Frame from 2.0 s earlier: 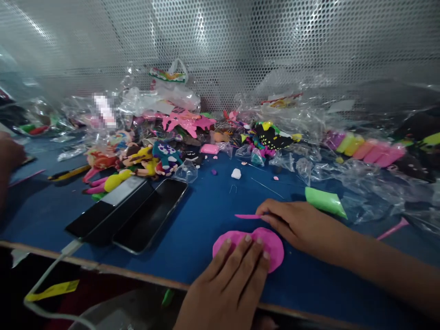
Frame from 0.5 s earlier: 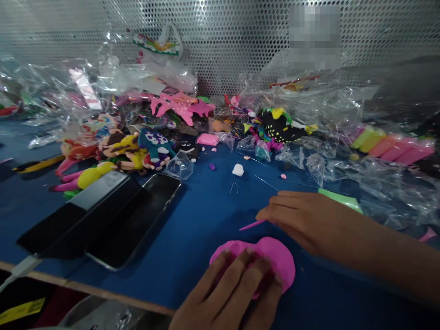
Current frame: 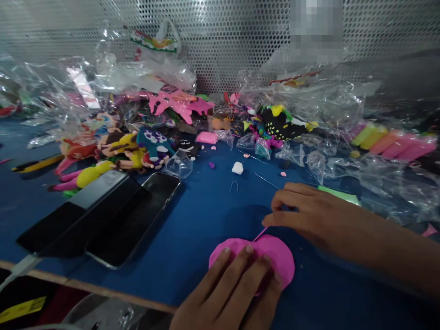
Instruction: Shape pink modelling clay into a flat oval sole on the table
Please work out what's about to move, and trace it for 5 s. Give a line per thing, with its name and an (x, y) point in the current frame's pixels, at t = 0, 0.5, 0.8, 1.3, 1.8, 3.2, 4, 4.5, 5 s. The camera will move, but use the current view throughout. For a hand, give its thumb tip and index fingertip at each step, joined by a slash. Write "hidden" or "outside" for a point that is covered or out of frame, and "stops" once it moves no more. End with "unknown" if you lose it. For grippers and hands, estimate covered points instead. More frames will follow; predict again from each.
pink plastic sculpting knife: (262, 233) (262, 235) (262, 233) (265, 230) (270, 232) (254, 240) (267, 204) (245, 208) (240, 190)
left hand: (264, 305)/(279, 277) (263, 307)/(281, 277) (263, 307)/(280, 277) (276, 316)/(280, 271) outside/(282, 271) outside/(282, 286) outside/(282, 286) outside/(284, 286) outside/(285, 288)
right hand: (288, 217)/(262, 226) (284, 223)/(260, 232) (286, 221)/(259, 229) (284, 217)/(262, 231) (286, 226)/(270, 234) (277, 246)/(262, 249) (260, 203)/(258, 214) (230, 201)/(241, 219) (241, 190)/(246, 185)

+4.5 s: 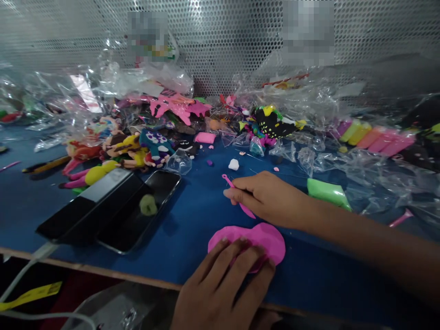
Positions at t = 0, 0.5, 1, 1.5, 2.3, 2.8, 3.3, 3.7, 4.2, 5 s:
flat pink clay oval: (247, 246) (247, 247) (245, 250) (245, 246) (238, 247) (246, 248) (251, 250) stops
pink plastic sculpting knife: (239, 196) (235, 183) (241, 188) (241, 188) (241, 188) (241, 188) (244, 195) (246, 196) (255, 206) (255, 206)
small olive-green lump: (148, 204) (148, 204) (154, 182) (188, 172) hidden hidden hidden hidden hidden hidden
left hand: (277, 305)/(274, 263) (278, 307)/(275, 264) (275, 308)/(277, 263) (273, 305)/(276, 265) (274, 312)/(274, 270) (275, 313)/(278, 267) (236, 241)/(241, 219) (227, 233)/(244, 226) (218, 230)/(237, 222) (215, 239)/(239, 223)
right hand: (226, 191)/(237, 208) (236, 183)/(241, 179) (154, 187)/(168, 178) (196, 171)/(202, 181) (58, 83)/(92, 110) (243, 187)/(249, 182) (243, 194)/(251, 197) (250, 192)/(253, 192) (257, 204)/(240, 214) (267, 218)/(239, 234)

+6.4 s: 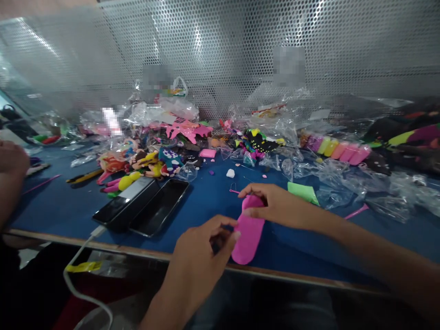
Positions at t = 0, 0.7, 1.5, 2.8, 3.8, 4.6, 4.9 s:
flat pink clay oval: (248, 229) (237, 232) (236, 233) (254, 234) (247, 234) (244, 238) (243, 238)
pink plastic sculpting knife: (238, 192) (238, 192) (238, 192) (245, 201) (253, 195) (228, 210) (228, 209)
left hand: (235, 229)/(234, 222) (231, 238)/(231, 215) (220, 249)/(225, 228) (242, 224)/(247, 216) (226, 255)/(240, 251) stops
right hand: (245, 208)/(240, 196) (243, 225)/(235, 217) (244, 224)/(238, 224) (248, 200)/(248, 204) (260, 201)/(252, 203) (242, 218)/(240, 224) (243, 218)/(242, 224)

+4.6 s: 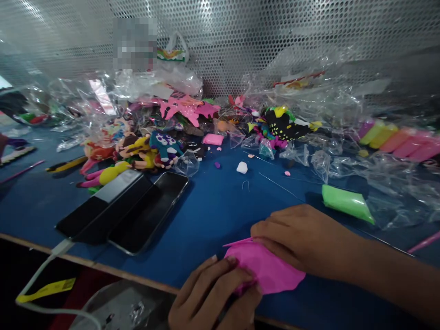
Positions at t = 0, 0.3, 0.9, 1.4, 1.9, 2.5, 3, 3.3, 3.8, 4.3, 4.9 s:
pink plastic sculpting knife: (243, 240) (245, 241) (248, 242) (260, 238) (257, 241) (244, 242) (262, 235) (261, 237) (258, 241) (253, 240) (269, 222)
thin pink clay sliver: hidden hidden hidden hidden hidden (241, 240) (245, 227) (243, 208) stops
left hand: (238, 294)/(260, 289) (235, 295)/(260, 290) (254, 304)/(260, 269) (254, 300)/(258, 268) (252, 296)/(257, 269) (246, 295)/(260, 271) stops
right hand: (260, 238)/(255, 242) (262, 240)/(258, 243) (280, 250)/(272, 254) (282, 240)/(287, 250) (288, 245)/(278, 249) (275, 240)/(270, 246) (280, 232)/(285, 238) (282, 236)/(285, 241) (289, 239)/(284, 244) (280, 233)/(275, 237) (290, 220)/(274, 223)

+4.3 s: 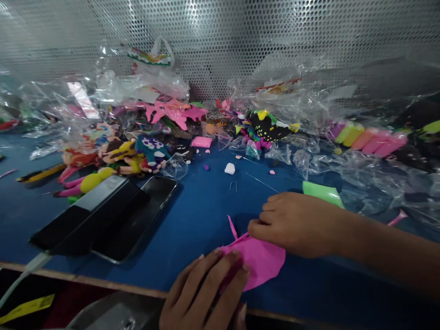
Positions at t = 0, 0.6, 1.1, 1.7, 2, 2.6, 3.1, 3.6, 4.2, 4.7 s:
flat pink clay oval: (252, 262) (253, 259) (253, 258) (253, 261) (253, 261) (250, 264) (260, 209) (287, 143) (271, 163) (262, 157)
pink plastic sculpting knife: (242, 238) (255, 220) (257, 201) (257, 201) (257, 198) (263, 201) stops
left hand: (232, 291)/(247, 268) (232, 294)/(248, 270) (254, 251)/(250, 229) (250, 259)/(249, 238) (256, 260)/(253, 229) (228, 271)/(228, 249) (243, 216)/(242, 203) (294, 122)/(282, 133) (287, 150)/(257, 168) (268, 135)/(264, 150)
right hand: (266, 229)/(261, 233) (273, 216)/(260, 220) (268, 198)/(263, 200) (268, 199)/(261, 200) (266, 201)/(261, 198) (264, 263)/(259, 246) (260, 206)/(262, 195) (307, 111)/(293, 116) (281, 141)/(269, 137) (277, 143)/(272, 149)

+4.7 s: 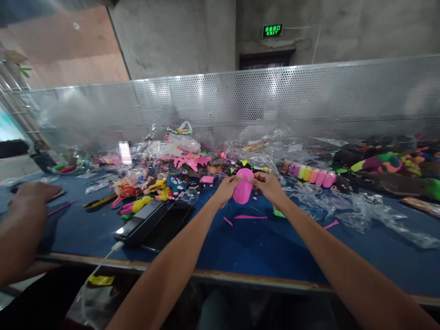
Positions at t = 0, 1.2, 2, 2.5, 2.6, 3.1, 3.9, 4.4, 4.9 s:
flat pink clay oval: (243, 186) (250, 185) (252, 184) (253, 185) (253, 185) (248, 186) (253, 178) (256, 179) (259, 177)
left hand: (244, 175)/(246, 183) (247, 179)/(256, 183) (252, 182)/(249, 177) (252, 183)/(249, 180) (251, 182)/(250, 181) (249, 179)/(246, 186) (247, 178)/(246, 176) (250, 182)/(247, 174) (252, 183)/(247, 186)
right hand: (248, 178)/(249, 182) (251, 176)/(249, 177) (252, 175)/(250, 175) (252, 175)/(251, 176) (252, 175)/(251, 176) (253, 173)/(251, 177) (249, 177)/(249, 178) (253, 173)/(253, 176) (255, 171)/(257, 176)

